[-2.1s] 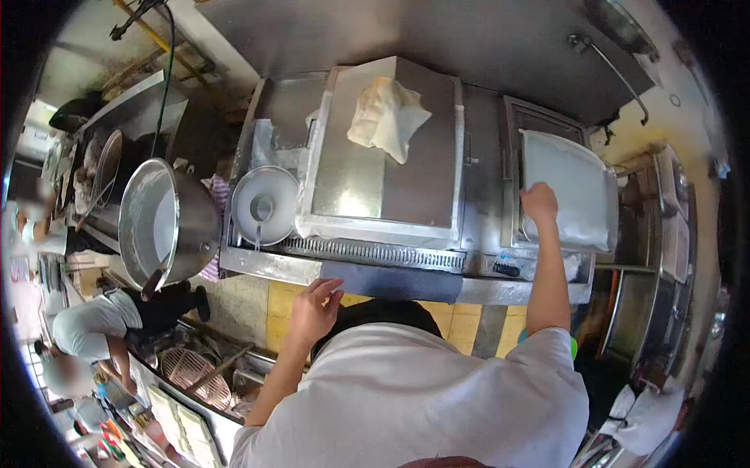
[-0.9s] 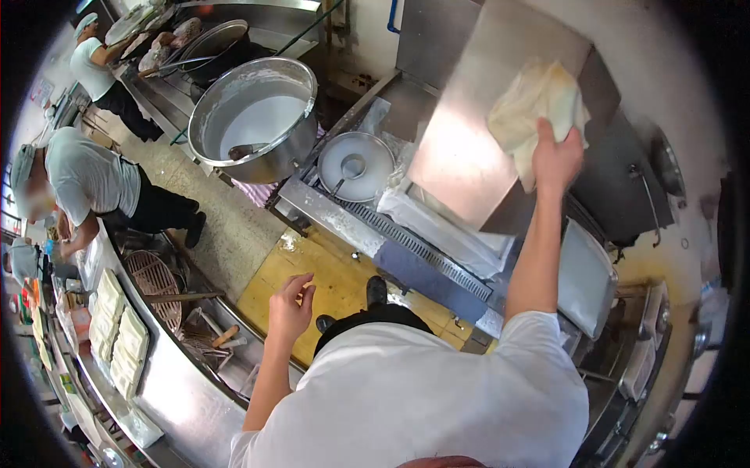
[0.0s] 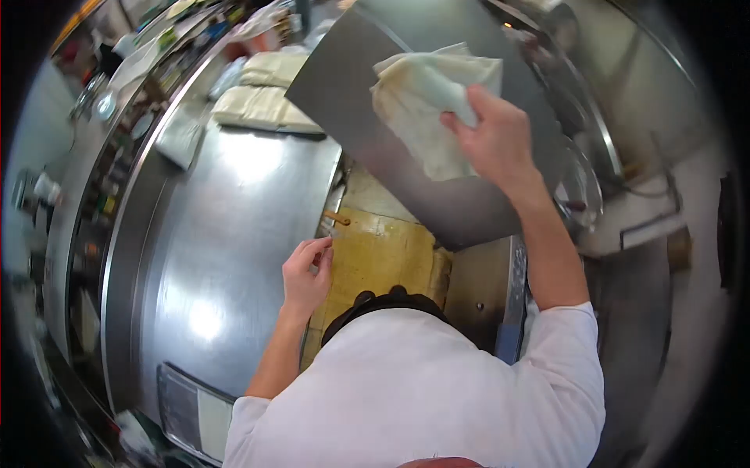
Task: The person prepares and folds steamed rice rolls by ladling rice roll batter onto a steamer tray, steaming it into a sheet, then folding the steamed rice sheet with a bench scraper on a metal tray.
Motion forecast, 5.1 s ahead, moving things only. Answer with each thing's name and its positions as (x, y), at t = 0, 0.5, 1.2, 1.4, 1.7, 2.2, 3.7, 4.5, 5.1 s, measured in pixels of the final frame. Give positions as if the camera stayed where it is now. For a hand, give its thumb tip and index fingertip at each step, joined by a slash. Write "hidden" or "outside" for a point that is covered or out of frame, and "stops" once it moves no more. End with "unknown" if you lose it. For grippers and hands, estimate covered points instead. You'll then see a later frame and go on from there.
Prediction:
stainless steel steamer lid: (428, 123) (297, 192) (277, 194) (277, 188) stops
folded cream towel: (434, 111) (275, 183) (253, 176) (253, 173) stops
white steaming cloth: (549, 361) (549, 361) (549, 361) (549, 361) (549, 361) (549, 361) (549, 361) (560, 358) (589, 365)
steamed rice sheet: hidden hidden hidden hidden hidden (559, 359) (559, 359) (559, 359) (575, 359)
left hand: (328, 250)/(329, 240) (280, 301)/(275, 294) (283, 316)/(276, 310) (276, 304)/(271, 298) (286, 284)/(283, 275) (412, 254)/(415, 247) (559, 355)/(560, 352) (598, 314)/(595, 310) (607, 305)/(608, 301)
right hand: (450, 114)/(472, 105) (279, 178)/(282, 166) (252, 168)/(255, 158) (254, 154)/(259, 140) (346, 209)/(348, 200) (448, 293)/(456, 283) (553, 429)/(550, 430) (576, 398)/(575, 398) (590, 421)/(590, 421)

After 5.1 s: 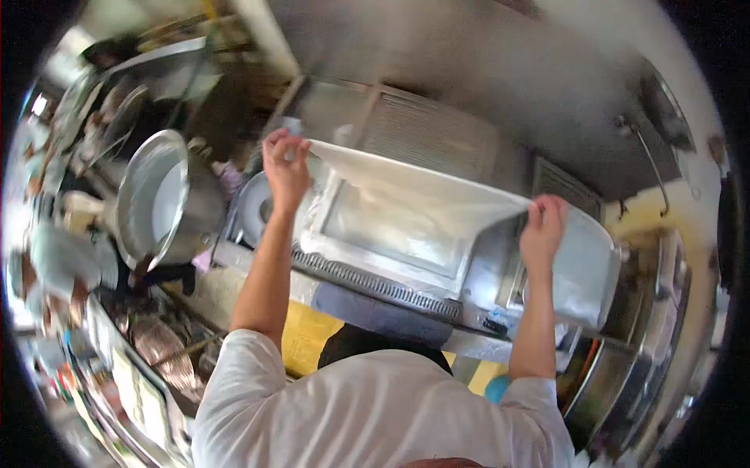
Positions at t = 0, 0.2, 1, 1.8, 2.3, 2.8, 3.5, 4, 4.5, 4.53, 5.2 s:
white steaming cloth: (401, 211) (394, 265) outside outside outside outside outside outside outside stops
steamed rice sheet: (401, 201) (398, 261) outside outside outside outside stops
left hand: (306, 144)/(299, 142) (245, 228)/(240, 228) outside outside outside outside outside outside outside outside outside
right hand: (534, 206)/(536, 205) (545, 256)/(548, 257) unknown

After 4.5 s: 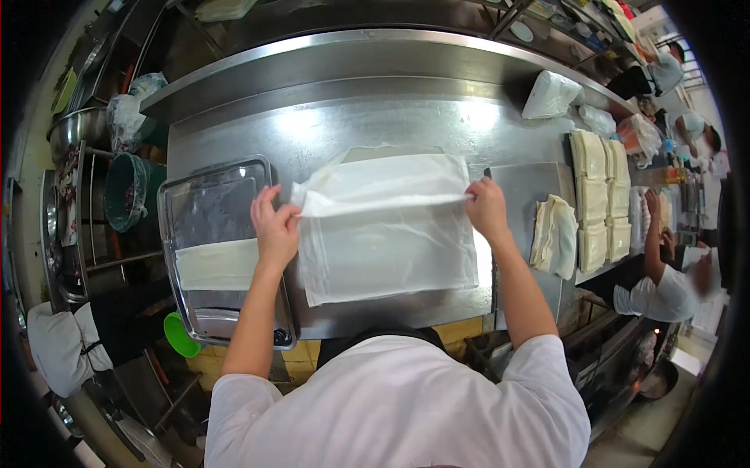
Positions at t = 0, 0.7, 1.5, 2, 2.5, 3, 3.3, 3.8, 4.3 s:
white steaming cloth: (387, 227) (379, 231) (378, 231) (387, 235) (394, 269) (417, 309) stops
left hand: (293, 214)/(294, 208) (308, 226)/(307, 199) (313, 192)/(305, 194) (302, 212)/(293, 215) (327, 330)/(321, 321) (436, 353)/(440, 335) (422, 387)/(433, 378) (379, 448)/(388, 446) outside
right hand: (473, 193)/(471, 191) (328, 170)/(330, 132) (405, 235)/(425, 189) (447, 196)/(445, 183) (469, 310)/(466, 297) (474, 355)/(481, 342) (444, 408)/(449, 400) (366, 467)/(373, 464) outside

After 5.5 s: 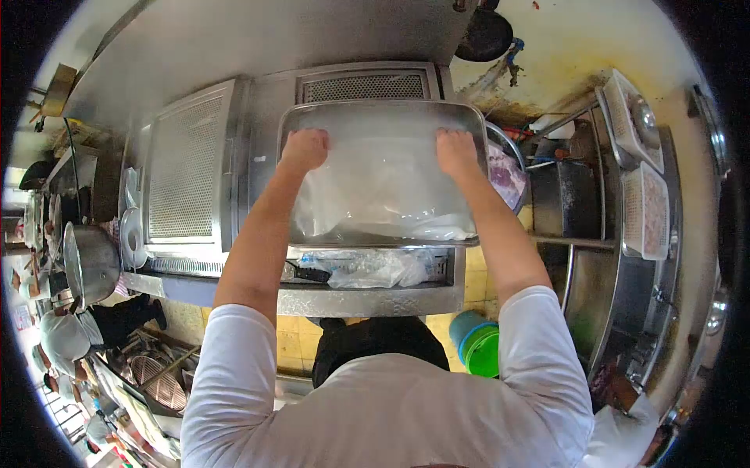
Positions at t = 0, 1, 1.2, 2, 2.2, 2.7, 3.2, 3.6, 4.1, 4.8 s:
white steaming cloth: (382, 181) (376, 174) (361, 147) (59, 256) (58, 256) (65, 273) (121, 246) (192, 223) (203, 200) (203, 193)
left hand: (324, 144)/(322, 144) (211, 133)/(213, 127) (128, 125)/(136, 116) unknown
right hand: (443, 146)/(443, 140) (546, 105)/(546, 98) (609, 66)/(597, 70) unknown

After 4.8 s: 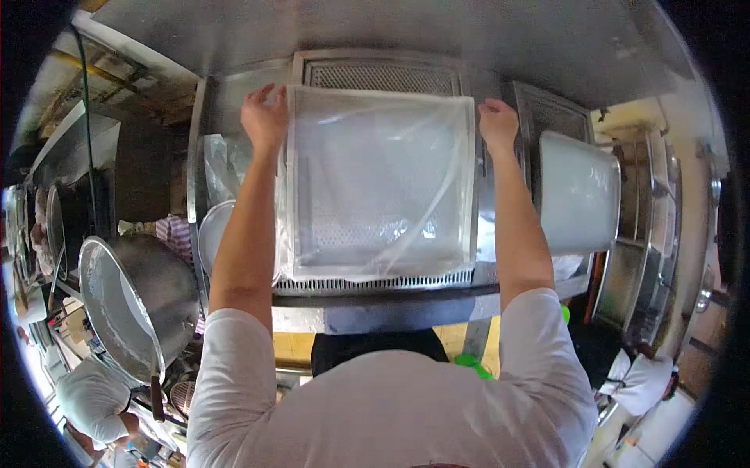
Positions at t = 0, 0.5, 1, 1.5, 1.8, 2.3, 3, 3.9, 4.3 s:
white steaming cloth: (381, 185) (377, 188) (380, 189) (381, 187) (381, 187) (380, 183) (368, 177) (365, 188) (382, 197)
left hand: (283, 92)/(274, 92) (279, 261)/(272, 257) (290, 270)/(283, 274) (264, 240)/(259, 242) (263, 119)/(257, 123) (292, 90)/(284, 94) (282, 104)/(291, 80) (294, 208)/(298, 183) (310, 276)/(310, 261)
right hand: (481, 108)/(486, 105) (470, 266)/(474, 266) (472, 264)/(476, 266) (556, 226)/(563, 224) (513, 137)/(517, 137) (472, 100)/(477, 100) (326, 118)/(329, 103) (326, 243)/(322, 233) (458, 262)/(461, 259)

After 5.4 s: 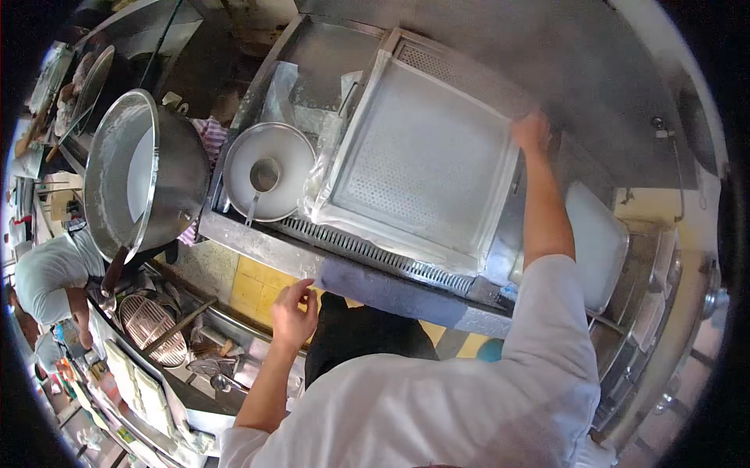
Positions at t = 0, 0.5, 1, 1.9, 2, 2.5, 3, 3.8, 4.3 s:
left hand: (313, 292)/(312, 283) (293, 289)/(292, 278) (270, 292)/(267, 280) (292, 292)/(291, 279) (293, 295)/(293, 283) (301, 299)/(301, 286) (339, 298)/(340, 286) (324, 302)/(326, 288) (165, 296)/(157, 283)
right hand: (516, 121)/(534, 108) (485, 228)/(515, 196) (363, 187)/(359, 184) (461, 233)/(465, 230) (454, 240)/(457, 235) (503, 275)/(506, 269) (550, 261)/(554, 251) (483, 270)/(478, 247) (201, 237)/(183, 208)

